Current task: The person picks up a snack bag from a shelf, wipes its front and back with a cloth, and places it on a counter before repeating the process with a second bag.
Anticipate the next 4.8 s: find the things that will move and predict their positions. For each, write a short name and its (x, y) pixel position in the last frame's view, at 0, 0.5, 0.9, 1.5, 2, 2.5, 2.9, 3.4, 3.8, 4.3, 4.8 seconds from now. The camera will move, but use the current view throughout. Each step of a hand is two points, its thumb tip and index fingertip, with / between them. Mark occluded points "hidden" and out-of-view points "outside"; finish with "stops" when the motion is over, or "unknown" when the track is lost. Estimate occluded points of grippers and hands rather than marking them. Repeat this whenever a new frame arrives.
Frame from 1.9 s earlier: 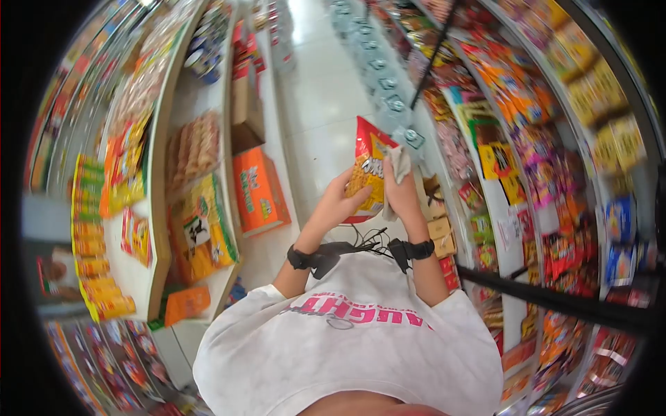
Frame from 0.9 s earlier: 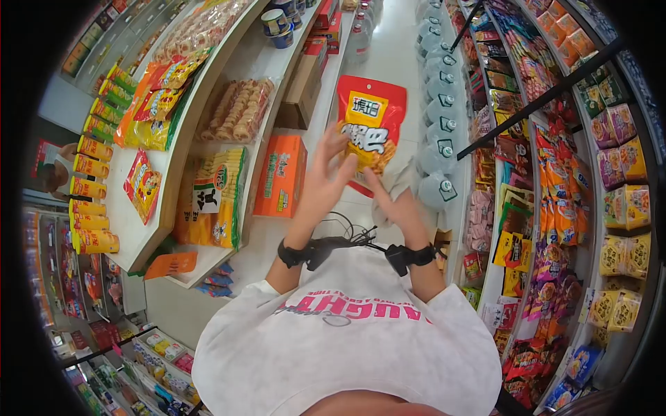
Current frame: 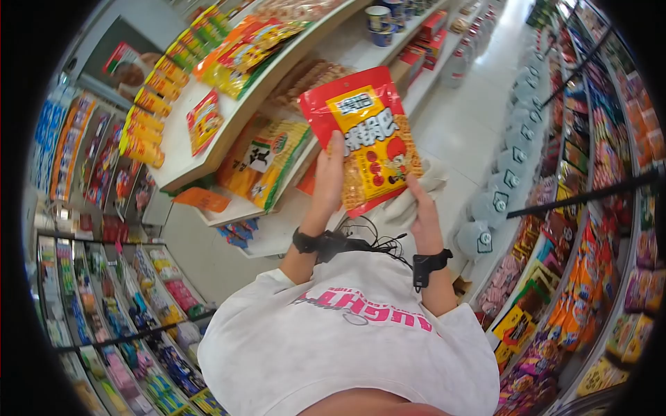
red and yellow snack bag: (364, 141) (321, 118) (300, 115) (290, 114) (261, 107) (209, 106) (202, 123) stops
red and yellow snack bag: (204, 122) (199, 122) (209, 121) (179, 136) (167, 137) (185, 136) (179, 142) stops
gray wiping cloth: (416, 193) (354, 156) (321, 152) (314, 139) (283, 131) (234, 107) (224, 91) (201, 129) (194, 127) (201, 102) (207, 109)
left hand: (335, 132)/(350, 127) (214, 112)/(205, 111) (221, 124)/(199, 122) (156, 159)/(163, 147) (151, 153)/(156, 146) (184, 136)/(179, 133) (200, 137)/(193, 132) (199, 139)/(190, 132) (198, 141)/(190, 137) (198, 139)/(190, 130) (198, 137)/(193, 127)
right hand: (408, 177)/(403, 164) (341, 137)/(342, 133) (313, 132)/(315, 132) (303, 127)/(305, 130) (272, 111)/(273, 114) (217, 108)/(226, 101) (210, 94)/(221, 78) (202, 135)/(202, 121) (194, 130)/(196, 124) (198, 108)/(201, 105) (201, 109)/(208, 105)

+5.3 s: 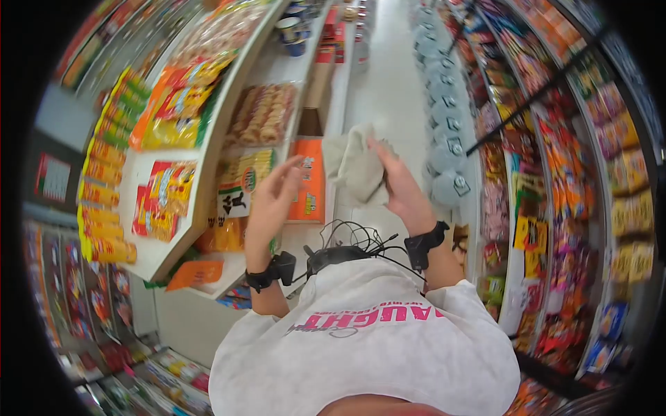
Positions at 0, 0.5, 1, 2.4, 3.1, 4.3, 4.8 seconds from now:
gray wiping cloth: (356, 164) (488, 248) (510, 254) (491, 382) (518, 376) outside (495, 388)
left hand: (297, 172)/(304, 167) (486, 224)/(485, 219) (513, 232)/(512, 226) (498, 375)/(505, 372) (527, 369)/(527, 368) outside (500, 369)/(497, 369)
right hand: (376, 138)/(357, 137) (498, 265)/(493, 253) (497, 294)/(502, 283) (489, 390)/(491, 387) (514, 391)/(515, 385) outside (491, 392)/(492, 390)

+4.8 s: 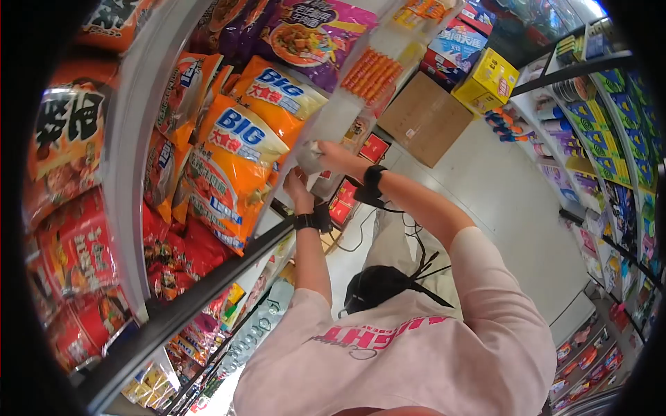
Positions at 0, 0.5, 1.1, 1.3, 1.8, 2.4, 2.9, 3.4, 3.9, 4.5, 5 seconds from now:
red and yellow snack bag: hidden hidden (325, 172) (374, 187) (514, 275) (459, 355) (355, 351) (322, 304) (323, 316) (311, 351) (417, 355)
gray wiping cloth: (309, 159) (323, 170) (342, 187) (425, 188) (549, 276) (526, 328) (462, 345) (348, 340) (293, 351) (325, 391) (504, 321)
left hand: (291, 166)/(296, 164) (284, 176)/(279, 172) (315, 184)/(326, 179) (360, 199)/(361, 186) (494, 299)/(496, 266) (440, 378)/(438, 353) (335, 369)/(325, 333) (318, 326)/(301, 281) (334, 335)/(319, 294) (268, 367)/(295, 329) (349, 386)/(381, 340)
right hand: (319, 158)/(316, 152) (291, 142)/(289, 137) (353, 179)/(351, 175) (446, 190)/(437, 179) (575, 269)/(559, 246) (520, 335)/(500, 320) (432, 361)/(427, 337) (353, 357)/(357, 325) (297, 359)/(280, 338) (331, 392)/(306, 389) (515, 331)/(483, 301)

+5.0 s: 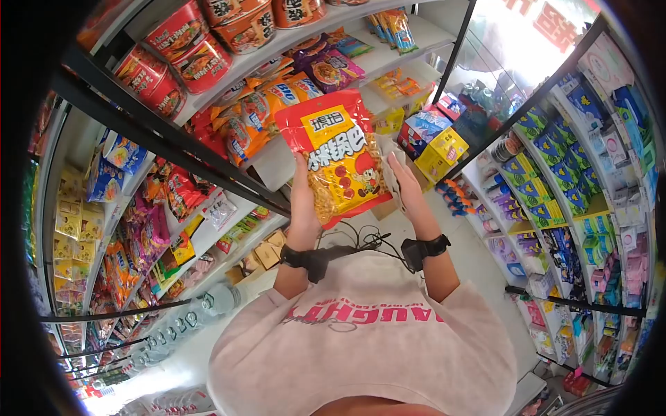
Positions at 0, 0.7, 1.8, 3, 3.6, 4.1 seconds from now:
red and yellow snack bag: (336, 158) (282, 212) (184, 315) (225, 283) (254, 295) (228, 383)
gray wiping cloth: (391, 166) (327, 238) (229, 297) (250, 243) (243, 246) (213, 381)
left hand: (296, 154)/(321, 144) (299, 216)/(276, 200) (171, 321)/(172, 305) (223, 285)/(225, 272) (267, 299)/(258, 285) (231, 379)/(227, 369)
right hand: (393, 154)/(377, 155) (323, 250)/(312, 216) (213, 297)/(220, 291) (233, 242)/(236, 238) (236, 255)/(234, 246) (216, 384)/(205, 372)

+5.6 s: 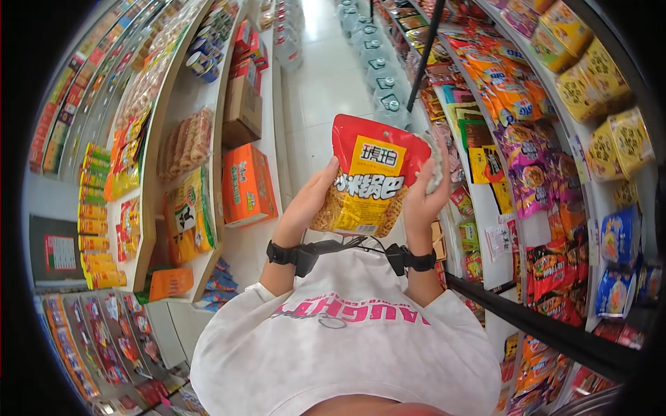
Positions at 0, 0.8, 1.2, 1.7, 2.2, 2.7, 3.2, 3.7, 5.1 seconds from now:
red and yellow snack bag: (369, 179) (228, 107) (169, 122) (119, 156) (119, 169) (119, 169) hidden hidden hidden
gray wiping cloth: (434, 164) (229, 149) (180, 117) (137, 130) (143, 147) (271, 105) (358, 167) (452, 345) (487, 353)
left hand: (333, 159)/(357, 168) (194, 127)/(198, 113) (148, 149)/(144, 142) (121, 157)/(114, 163) (135, 156)/(129, 163) (138, 154)/(125, 162) (140, 142)/(127, 147) (352, 207)/(361, 195) (504, 317)/(504, 312)
right hand: (427, 159)/(440, 138) (214, 126)/(223, 116) (169, 124)/(174, 120) (131, 128)/(135, 120) (138, 145)/(142, 141) (271, 92)/(278, 93) (367, 168)/(372, 164) (457, 359)/(461, 345) (489, 356)/(489, 352)

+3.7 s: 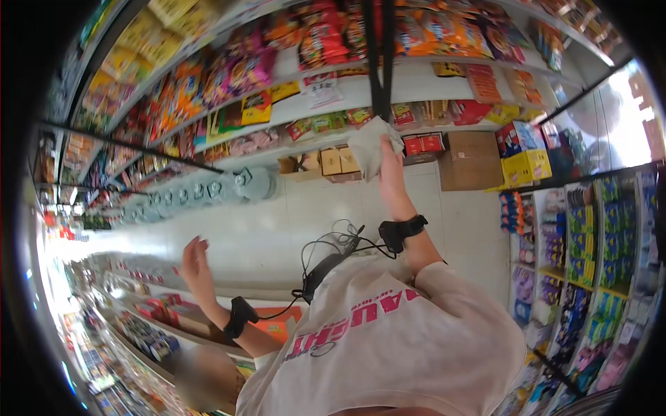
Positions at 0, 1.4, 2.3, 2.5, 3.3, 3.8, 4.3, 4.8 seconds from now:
red and yellow snack bag: hidden hidden hidden hidden (486, 91) (458, 43) (481, 40) (529, 74)
gray wiping cloth: (373, 145) (445, 97) hidden hidden (497, 112) (512, 101) (526, 104) (565, 145)
left hand: (199, 246)/(197, 238) (405, 81)/(401, 81) (398, 58)/(389, 57) (413, 59)/(403, 56) (468, 88)/(470, 91) (441, 58)/(445, 51) (469, 65)/(463, 55) (529, 111)/(519, 88)
right hand: (386, 136)/(381, 133) (448, 94)/(445, 94) (409, 68)/(403, 63) (415, 70)/(413, 66) (502, 104)/(498, 105) (520, 98)/(520, 98) (505, 94)/(505, 89) (570, 138)/(567, 131)

